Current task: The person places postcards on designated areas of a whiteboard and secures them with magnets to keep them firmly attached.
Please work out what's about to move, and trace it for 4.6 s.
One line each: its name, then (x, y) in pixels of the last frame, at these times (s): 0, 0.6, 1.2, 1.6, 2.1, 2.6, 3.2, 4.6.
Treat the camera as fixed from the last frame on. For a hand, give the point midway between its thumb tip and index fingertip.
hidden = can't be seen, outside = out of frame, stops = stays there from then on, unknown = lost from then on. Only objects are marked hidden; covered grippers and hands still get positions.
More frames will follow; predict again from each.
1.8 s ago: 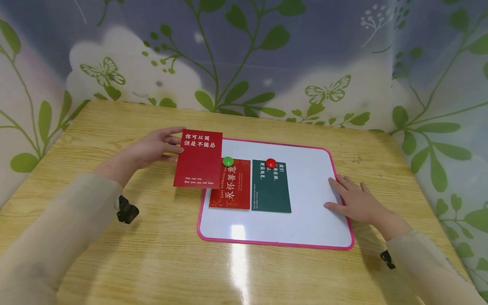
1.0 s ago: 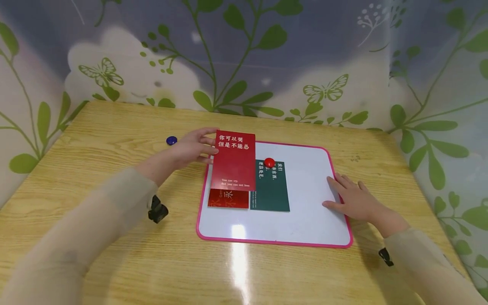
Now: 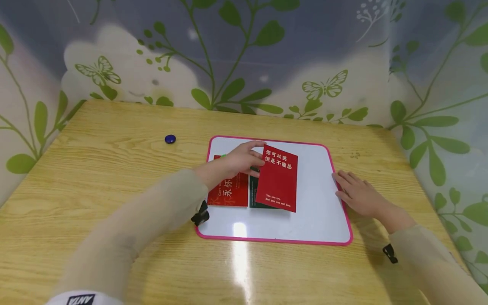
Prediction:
red postcard with horizontal white text: (278, 179) (298, 187) (305, 188) stops
left hand: (265, 152) (286, 161) (288, 164) (288, 162) (290, 164) (289, 151) (267, 138) (183, 132)
right hand: (329, 183) (329, 183) (329, 183) (330, 183) (330, 183) (329, 184) (323, 185) (315, 196)

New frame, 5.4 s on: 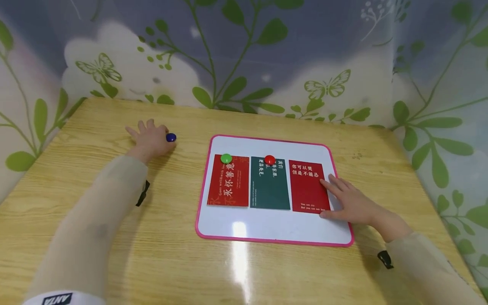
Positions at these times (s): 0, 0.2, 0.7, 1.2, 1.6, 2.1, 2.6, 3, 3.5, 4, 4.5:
blue round magnet: (171, 137) (172, 137) (171, 138) (171, 139) (175, 136) (188, 133) (215, 135) (230, 140) (247, 146) (277, 150) (297, 156)
left hand: (176, 138) (176, 138) (176, 139) (176, 140) (180, 139) (192, 135) (217, 137) (231, 142) (248, 145) (275, 150) (295, 154)

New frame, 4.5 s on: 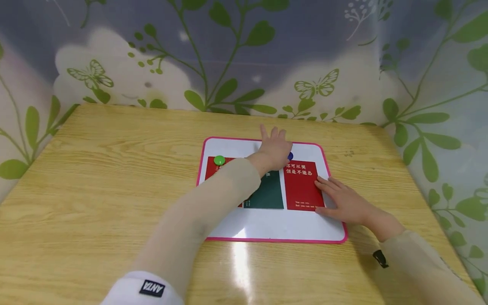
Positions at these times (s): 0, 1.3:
blue round magnet: (289, 156) (301, 164)
left hand: (288, 154) (299, 160)

